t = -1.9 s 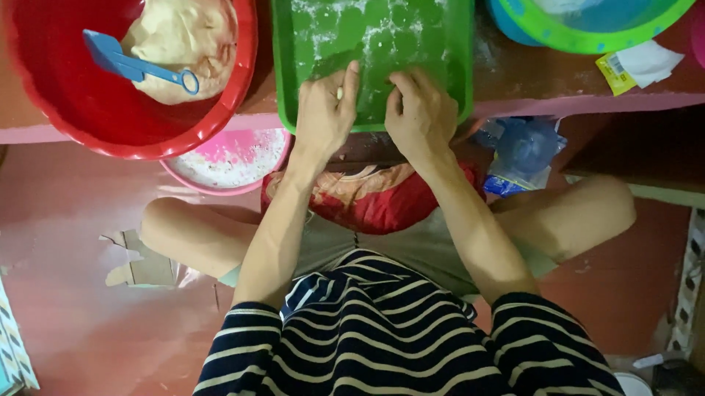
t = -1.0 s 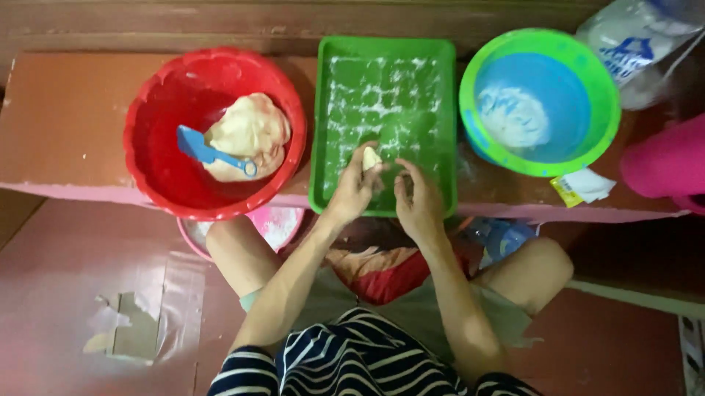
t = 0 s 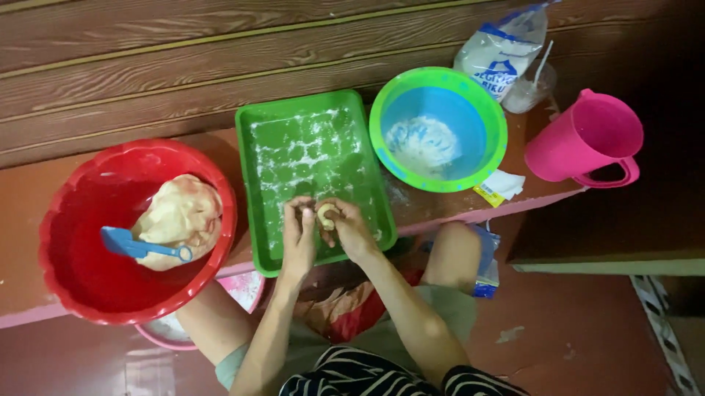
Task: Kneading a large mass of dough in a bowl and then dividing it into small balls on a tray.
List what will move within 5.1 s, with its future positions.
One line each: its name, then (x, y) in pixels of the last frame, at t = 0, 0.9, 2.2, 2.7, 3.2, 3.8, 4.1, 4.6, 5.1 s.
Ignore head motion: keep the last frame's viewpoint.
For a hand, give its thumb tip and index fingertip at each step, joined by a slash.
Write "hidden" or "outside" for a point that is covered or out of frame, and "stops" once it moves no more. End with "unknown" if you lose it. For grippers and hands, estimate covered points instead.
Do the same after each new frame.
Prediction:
small piece of pale dough: (326, 215) hidden (302, 234) (301, 235) (300, 235) (302, 234) hidden hidden hidden
left hand: (309, 212)/(312, 199) (326, 226)/(332, 203) (308, 224)/(305, 231) (306, 223)/(303, 231) (304, 222)/(298, 239) (310, 227)/(302, 235) (309, 227)/(300, 238) (305, 223)/(298, 237) (311, 253)/(296, 283)
right hand: (325, 212)/(316, 206) (334, 204)/(331, 184) (507, 42)/(504, 45) outside (292, 86)/(291, 77) (281, 162)/(289, 154) (286, 161)/(296, 141) (269, 195)/(277, 183) (293, 191)/(297, 157)

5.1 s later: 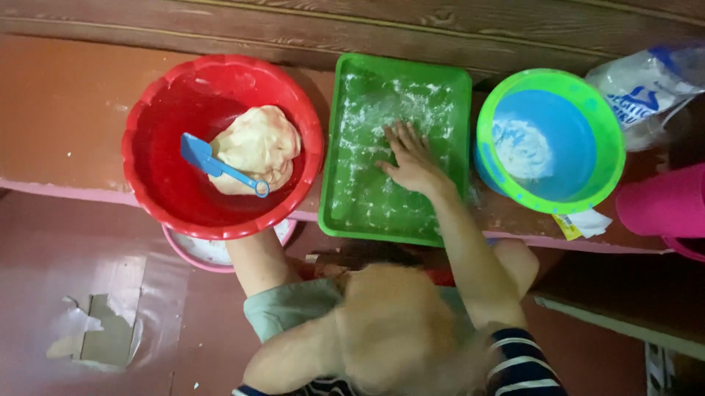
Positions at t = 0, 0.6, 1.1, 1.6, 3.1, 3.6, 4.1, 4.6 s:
left hand: (418, 238)/(394, 262) (405, 223)/(388, 238) (373, 217)/(361, 231) (352, 189)/(351, 214) (368, 202)/(354, 217) stops
right hand: (374, 161)/(386, 127) (376, 158)/(387, 126) (349, 157)/(355, 138) (388, 186)/(402, 162) (359, 118)/(364, 103) (419, 98)/(418, 101) outside (629, 89)/(651, 69)

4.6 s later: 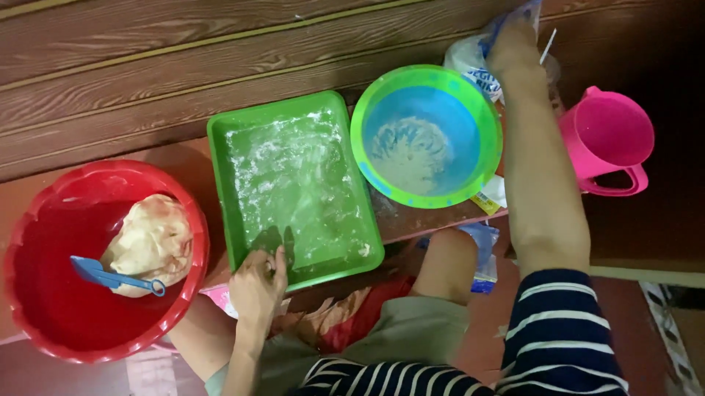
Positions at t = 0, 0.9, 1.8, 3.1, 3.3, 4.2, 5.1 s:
left hand: (279, 250)/(272, 273) (272, 251)/(268, 273) (256, 256)/(259, 275) (242, 262)/(248, 285) (250, 257)/(253, 279) (262, 253)/(263, 272) (259, 256)/(256, 266)
right hand: (492, 51)/(504, 26) outside (296, 226)/(290, 220) (300, 265)/(312, 256) (286, 250)/(307, 218) (241, 160)/(247, 143) (252, 259)/(237, 246)

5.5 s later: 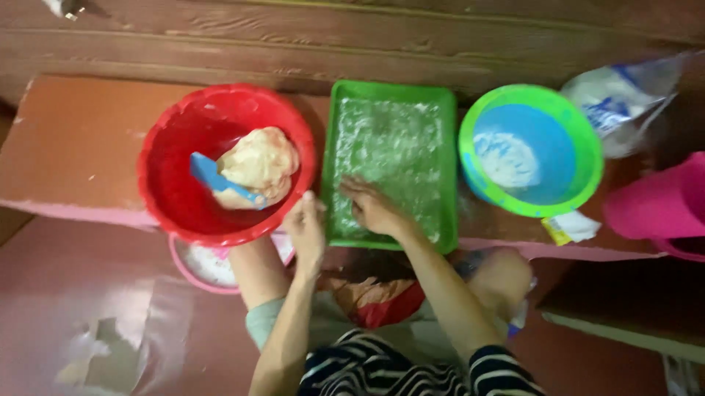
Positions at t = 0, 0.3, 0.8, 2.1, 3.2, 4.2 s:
small piece of pale dough: (330, 205) (330, 198) (381, 178) (407, 172) hidden (392, 195)
left hand: (309, 193)/(324, 210) (345, 206)/(331, 186) (386, 185)/(380, 176) (364, 184)/(377, 178) (389, 177)/(396, 172) (384, 165)/(386, 139)
right hand: (356, 209)/(334, 186) (399, 175)/(399, 169) (393, 172)/(386, 164) (393, 182)/(399, 164) (434, 155)/(419, 187) (428, 173)/(413, 192)

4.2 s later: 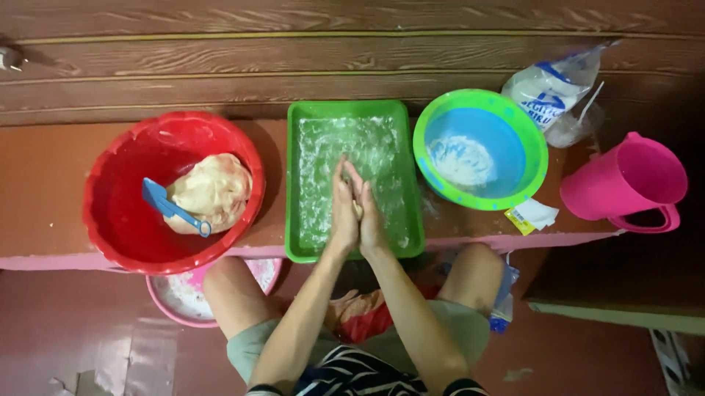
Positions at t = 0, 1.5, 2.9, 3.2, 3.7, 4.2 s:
small piece of pale dough: (357, 208) (343, 225) (361, 210) (337, 221) (329, 221) (337, 217)
left hand: (342, 180)/(344, 155) (318, 185)/(322, 148) (363, 213)/(353, 171) (311, 177)/(323, 144) (299, 176)/(317, 141) (352, 215)/(348, 170)
right hand: (390, 182)/(380, 202) (380, 199)/(377, 191) (381, 169)/(372, 141) (380, 165)/(373, 137) (337, 221)/(337, 181) (350, 203)/(342, 171)

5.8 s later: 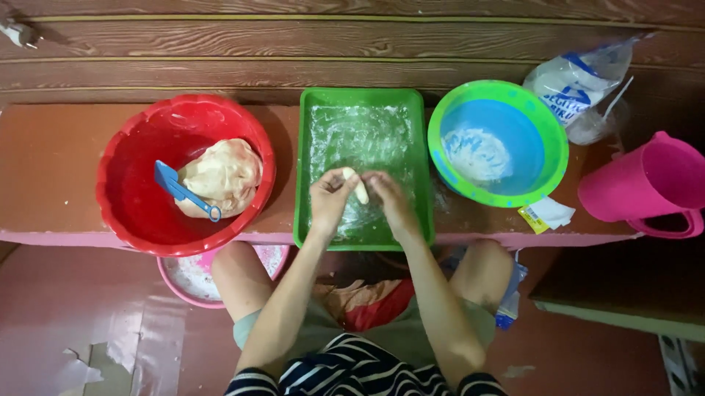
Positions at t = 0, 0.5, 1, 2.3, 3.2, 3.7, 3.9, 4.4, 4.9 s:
small piece of pale dough: (357, 185) (357, 182) (353, 188) (351, 193) (343, 195) (353, 199) (351, 197) (353, 190) (356, 191)
left hand: (361, 177)/(353, 168) (354, 173)/(349, 162) (344, 172)/(362, 165) (350, 175)/(368, 194) (328, 169)/(355, 179) (341, 171)/(364, 183) (339, 173)/(362, 182) (346, 173)/(367, 178) (364, 186)/(374, 180)
right hand: (368, 178)/(360, 174) (355, 200)/(355, 193) (357, 199)/(353, 212) (351, 206)/(342, 224) (343, 207)/(348, 229) (354, 212)/(346, 224) (351, 210)/(348, 225) (352, 202)/(350, 198) (356, 201)/(365, 188)

